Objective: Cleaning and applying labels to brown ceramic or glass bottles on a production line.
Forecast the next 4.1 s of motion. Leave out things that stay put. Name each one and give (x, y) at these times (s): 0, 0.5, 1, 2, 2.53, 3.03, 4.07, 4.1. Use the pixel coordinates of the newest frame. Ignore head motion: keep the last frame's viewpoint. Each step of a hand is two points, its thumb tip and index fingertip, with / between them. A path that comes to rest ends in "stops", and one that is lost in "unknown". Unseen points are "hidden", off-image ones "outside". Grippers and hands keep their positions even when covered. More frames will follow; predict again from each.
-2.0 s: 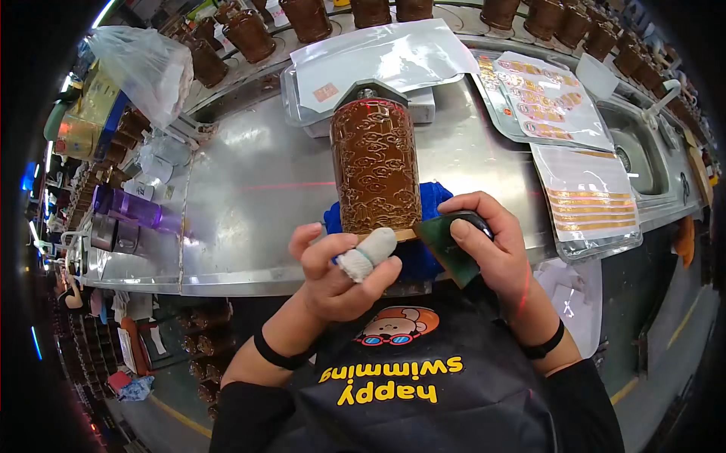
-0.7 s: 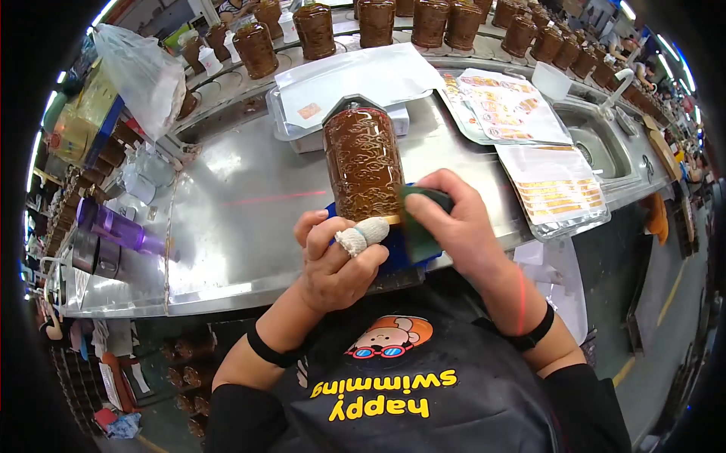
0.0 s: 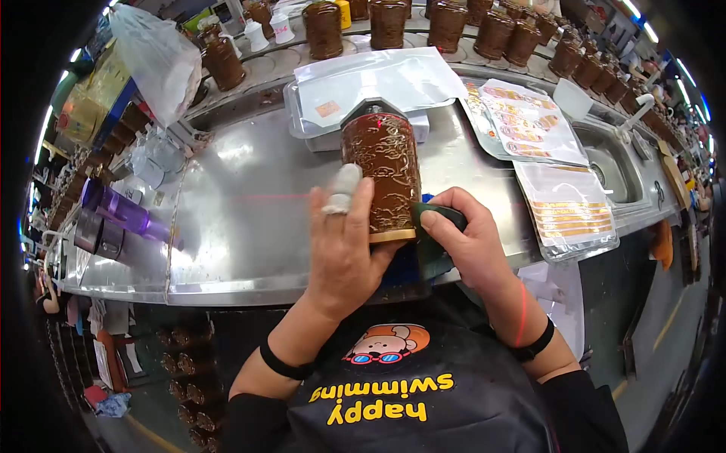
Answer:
green scraper with black grip: (434, 238) (435, 240) (431, 241) (435, 240) (438, 239) (440, 240) (452, 235) (447, 235)
left hand: (398, 233)/(365, 176) (393, 241)/(358, 189) (383, 242)/(348, 190) (386, 241)/(349, 190) (373, 263)/(377, 256) (373, 263)/(378, 259) (374, 255)/(379, 261) (371, 254)/(375, 261)
right hand: (424, 219)/(426, 216) (426, 218)/(427, 215) (423, 221)/(423, 218) (425, 220)/(425, 217) (430, 218)/(430, 219) (434, 218)/(434, 218) (450, 216)/(447, 208) (448, 217)/(446, 207)

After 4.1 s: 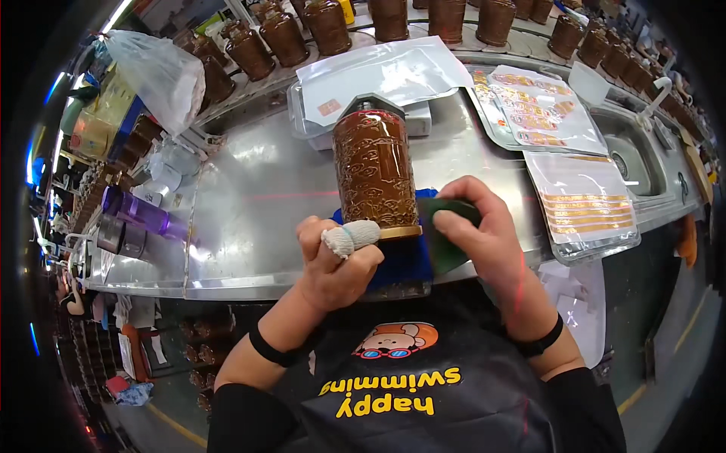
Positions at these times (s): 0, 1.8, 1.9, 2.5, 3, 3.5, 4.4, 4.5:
green scraper with black grip: (444, 232) (463, 227) (464, 227) (422, 228) (437, 209) (441, 219) (445, 221) (447, 220)
left hand: (369, 251)/(370, 258) (370, 255)/(364, 234) (373, 257)/(374, 247) (391, 239)/(363, 191) (380, 240)/(344, 196) (365, 257)/(357, 244) (358, 256)/(359, 256) (367, 263)/(372, 267)
right hand: (444, 213)/(444, 203) (457, 211)/(457, 208) (459, 206)/(459, 206) (423, 217)/(423, 201) (428, 205)/(432, 189) (431, 207)/(435, 194) (438, 206)/(442, 194) (440, 205)/(444, 193)

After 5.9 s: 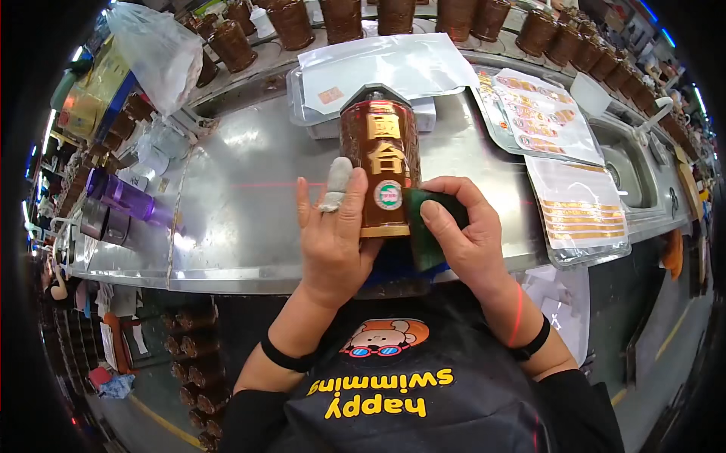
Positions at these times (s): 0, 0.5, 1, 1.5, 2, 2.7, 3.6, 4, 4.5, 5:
green scraper with black grip: (431, 226) (428, 225) (439, 222) (441, 224) (453, 224) hidden hidden hidden hidden hidden
square gold character decal: (329, 95) (329, 95) (329, 95) (329, 95) (329, 95) (329, 95) (376, 86) (387, 87) (392, 91) (383, 89)
left hand: (381, 225)/(360, 173) (371, 228)/(340, 176) (377, 226)/(347, 170) (382, 229)/(346, 172) (367, 233)/(343, 191) (324, 208)/(328, 187) (327, 226)/(329, 214) (324, 224)/(326, 215) (320, 220)/(323, 212) (320, 217)/(324, 210)
right hand: (425, 208)/(426, 191) (426, 206)/(427, 192) (435, 204)/(437, 191) (439, 206)/(439, 195) (453, 206)/(452, 192) (462, 104)/(437, 92) (440, 87)/(401, 88) (430, 91)/(395, 92) (441, 93)/(408, 95) (428, 93)/(393, 92)

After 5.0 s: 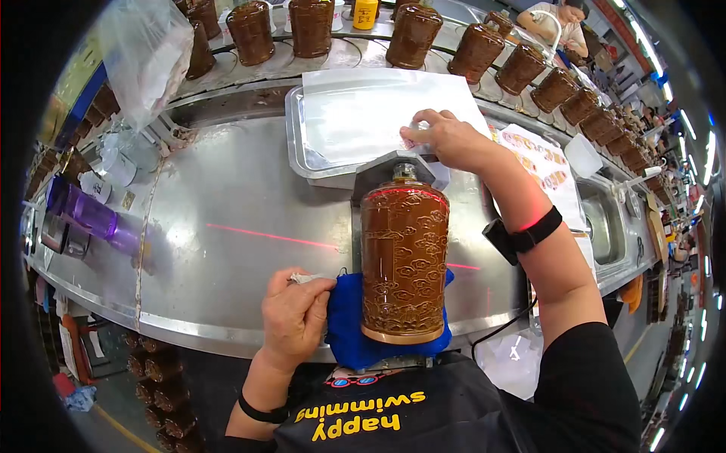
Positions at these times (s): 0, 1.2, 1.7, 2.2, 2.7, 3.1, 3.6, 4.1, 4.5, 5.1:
brown embossed bottle with gold base band: (404, 260) (404, 260) (404, 260) (404, 260) (404, 260) (404, 260) (404, 260) (410, 259) (386, 257) (405, 262)
square gold character decal: (405, 140) (397, 146) (398, 148) (401, 152) (412, 153) (452, 177) (448, 311) (549, 203) (519, 163) (504, 179)
left hand: (328, 290)/(332, 284) (321, 285)/(325, 279) (321, 287)/(326, 280) (324, 287)/(328, 281) (323, 287)/(329, 280) (310, 285)/(329, 269) (413, 294)/(411, 284) (401, 322)/(390, 284) (387, 322)/(343, 261) (403, 324)/(374, 263)
right hand: (443, 145)/(406, 136) (418, 156)/(399, 153) (421, 166)/(406, 159) (428, 168)/(407, 153) (430, 165)/(426, 159) (457, 206)/(448, 171) (464, 284)/(471, 239) (542, 192)/(541, 193) (518, 162)/(525, 168) (505, 170)/(509, 169)

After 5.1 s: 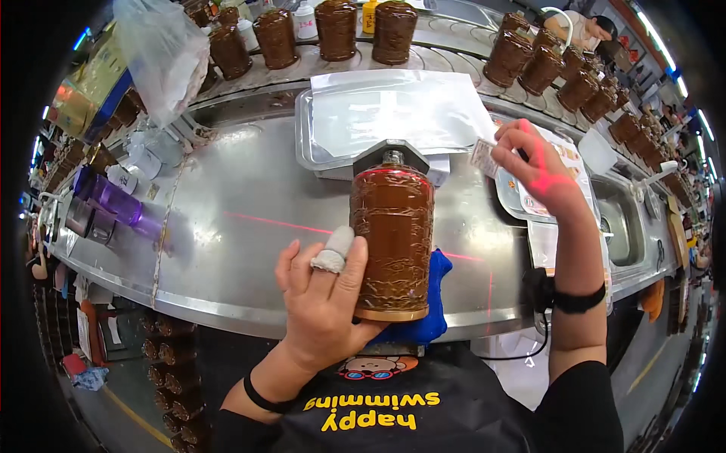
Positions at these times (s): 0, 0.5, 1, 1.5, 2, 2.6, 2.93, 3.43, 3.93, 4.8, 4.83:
green scraper with black grip: hidden hidden hidden (453, 228) (455, 224) (454, 227) (454, 227) (452, 226) (502, 197) (441, 191) (450, 187)
square gold character decal: (484, 157) (416, 231) (409, 235) (403, 235) stops
left hand: (390, 304)/(357, 238) (384, 289)/(347, 205) (394, 225)/(361, 174) (394, 231)/(361, 174) (394, 234)/(360, 172) (393, 231)/(359, 173) (384, 228)/(359, 175) (389, 232)/(359, 172) (397, 240)/(358, 171) (357, 237)/(337, 184) (353, 236)/(333, 185)
right hand: (497, 155)/(503, 155) (432, 230)/(441, 224) (431, 228)/(441, 220) (420, 231)/(436, 222) (423, 230)/(436, 221) (421, 233)/(436, 222) (421, 232)/(436, 221) (420, 233)/(437, 221) (479, 197)/(493, 166) (434, 199)/(435, 181) (435, 207)/(436, 188)

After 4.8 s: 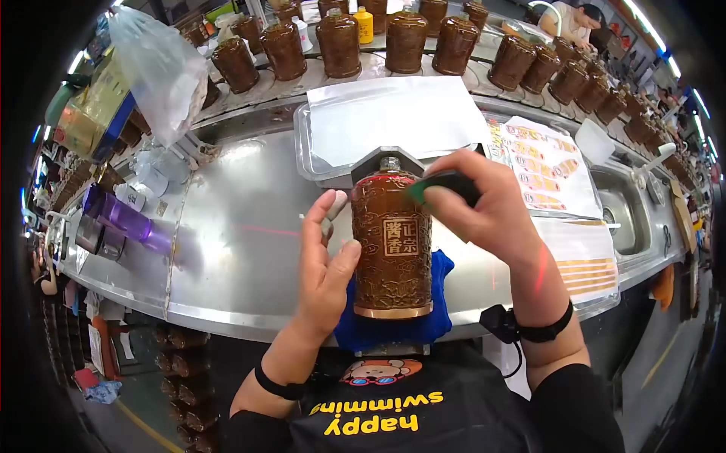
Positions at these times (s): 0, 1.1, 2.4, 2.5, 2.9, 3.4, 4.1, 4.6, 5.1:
brown embossed bottle with gold base band: (391, 243) (394, 243) (394, 243) (394, 243) (394, 243) (394, 243) (394, 243) (376, 223) (369, 226)
green scraper with black grip: (442, 189) (457, 251) hidden hidden hidden hidden (486, 128) (628, 349) (563, 377)
square gold character decal: (400, 237) (400, 237) (339, 164) (331, 164) (331, 124) hidden hidden hidden hidden
white backing paper sheet: (395, 116) (395, 116) (400, 113) (398, 114) (392, 115) (370, 119) (418, 79) (666, 300) (536, 377)
left hand: (353, 243)/(333, 195) (374, 250)/(357, 184) (320, 169)/(321, 158) (311, 167)/(313, 157) (317, 125)/(320, 118) (338, 164)/(338, 154) (286, 206)/(295, 190) (319, 229)/(322, 209) (325, 244)/(326, 224)
right hand: (430, 209)/(429, 191) (452, 238)/(450, 226) (482, 124)/(492, 124) (481, 124)/(491, 128) (440, 90)/(438, 87) (402, 129)/(421, 119) (475, 102)/(470, 90) (641, 338)/(646, 322) (574, 369)/(572, 367)

